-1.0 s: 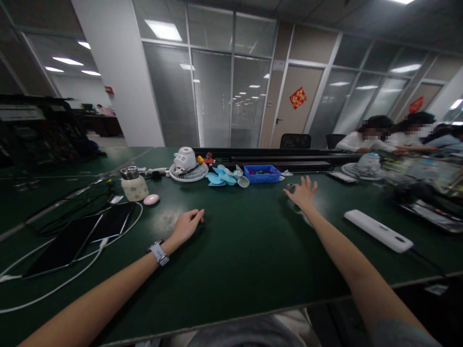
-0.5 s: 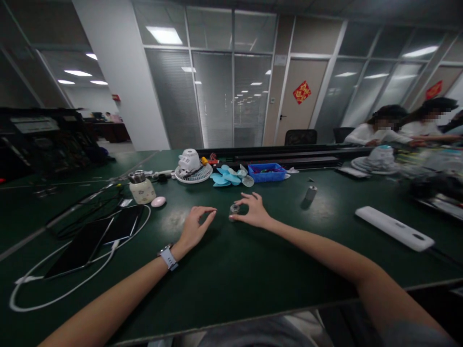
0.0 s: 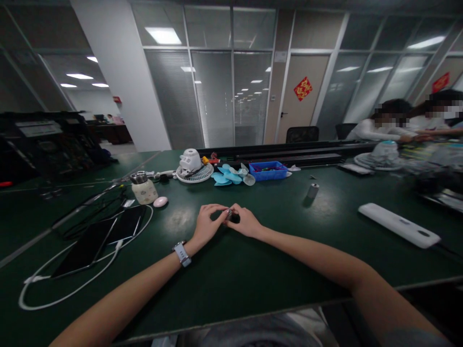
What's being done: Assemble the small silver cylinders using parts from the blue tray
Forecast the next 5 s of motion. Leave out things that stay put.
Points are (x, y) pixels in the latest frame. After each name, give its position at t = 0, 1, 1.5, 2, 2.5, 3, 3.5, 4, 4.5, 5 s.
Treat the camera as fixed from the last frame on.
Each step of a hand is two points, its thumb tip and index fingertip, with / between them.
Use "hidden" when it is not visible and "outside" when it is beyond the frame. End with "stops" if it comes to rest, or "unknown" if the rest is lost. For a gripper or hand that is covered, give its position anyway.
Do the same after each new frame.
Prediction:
small silver cylinder: (231, 214) hidden hidden (299, 186) stops
tiny dark screw: hidden hidden (218, 221) (217, 221) (246, 214) (272, 192) (295, 172) (297, 176) (297, 177) hidden
left hand: (226, 211)/(227, 209) (217, 221)/(216, 216) (210, 213)/(212, 211) (204, 215)/(207, 212) (205, 215)/(207, 213) stops
right hand: (224, 222)/(227, 215) (288, 182)/(295, 181) (288, 184)/(299, 175) (218, 221)/(219, 218) (250, 209)/(249, 206) (247, 219)/(243, 216) (293, 177)/(290, 170) (300, 180)/(296, 177) (300, 179)/(296, 177) (303, 181)/(304, 174)

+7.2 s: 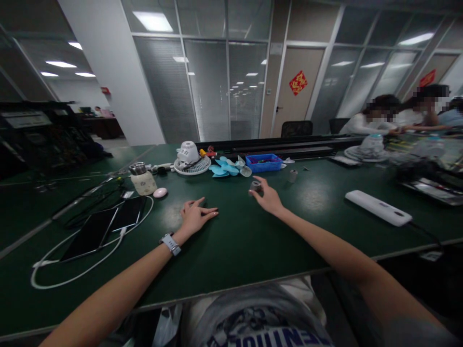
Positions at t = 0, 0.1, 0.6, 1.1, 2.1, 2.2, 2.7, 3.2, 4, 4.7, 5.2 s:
small silver cylinder: (292, 175) (292, 175) (292, 175) (292, 175) (292, 175) (292, 175) (292, 175) (272, 182) (226, 197) (225, 200) (235, 194)
small silver cylinder: (256, 186) (281, 177) (313, 183) stops
tiny dark screw: hidden hidden (214, 212) (214, 212) (317, 176) (315, 177) (314, 178) hidden hidden hidden hidden
left hand: (215, 212)/(215, 209) (216, 212)/(215, 209) (204, 202)/(208, 200) (201, 204)/(202, 201) (204, 204)/(204, 201) (204, 204)/(204, 201) (205, 204)/(203, 201) (203, 203)/(202, 200) (207, 202)/(208, 199) (220, 192)/(213, 185) (219, 206)/(213, 196)
right hand: (252, 191)/(255, 177) (275, 180)/(281, 169) (309, 184)/(322, 176) (219, 212)/(217, 205) (319, 177)/(319, 177) (318, 176)/(318, 176) (317, 178)/(317, 178) (289, 175)/(292, 165) (224, 202)/(220, 187) (223, 208)/(223, 186) (233, 196)/(232, 185)

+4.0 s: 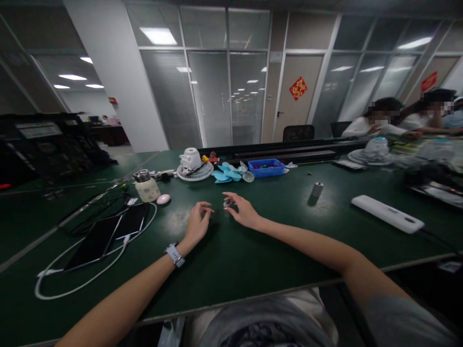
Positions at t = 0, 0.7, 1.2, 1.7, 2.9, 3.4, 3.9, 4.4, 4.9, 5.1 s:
small silver cylinder: (228, 203) (227, 206) (238, 200) (298, 180) stops
small silver cylinder: (317, 190) (317, 190) (317, 190) (317, 190) hidden hidden (318, 186) (278, 189) (223, 206) (223, 207)
tiny dark screw: hidden hidden hidden (219, 213) (292, 168) (300, 175) hidden hidden hidden hidden
left hand: (209, 209)/(210, 206) (222, 198)/(215, 192) (221, 213)/(215, 202) (215, 208)/(213, 204) (215, 209)/(214, 207) (215, 209)/(214, 209) (215, 209)/(214, 208) (215, 208)/(214, 206) (218, 206)/(215, 200) (219, 203)/(213, 196)
right hand: (227, 209)/(222, 194) (225, 215)/(225, 193) (236, 203)/(234, 191) (296, 181)/(299, 175) (289, 170)/(290, 169) (301, 175)/(302, 175) (308, 186)/(319, 175) (270, 194)/(276, 177) (218, 216)/(218, 198) (217, 215)/(218, 199)

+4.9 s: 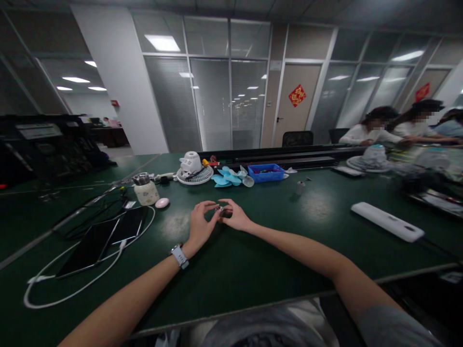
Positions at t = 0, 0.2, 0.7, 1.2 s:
small silver cylinder: (224, 211) (224, 212) (225, 210) (319, 190)
right hand: (218, 221)/(218, 202) (217, 220)/(218, 204) (222, 216)/(223, 205) (310, 189)/(318, 186)

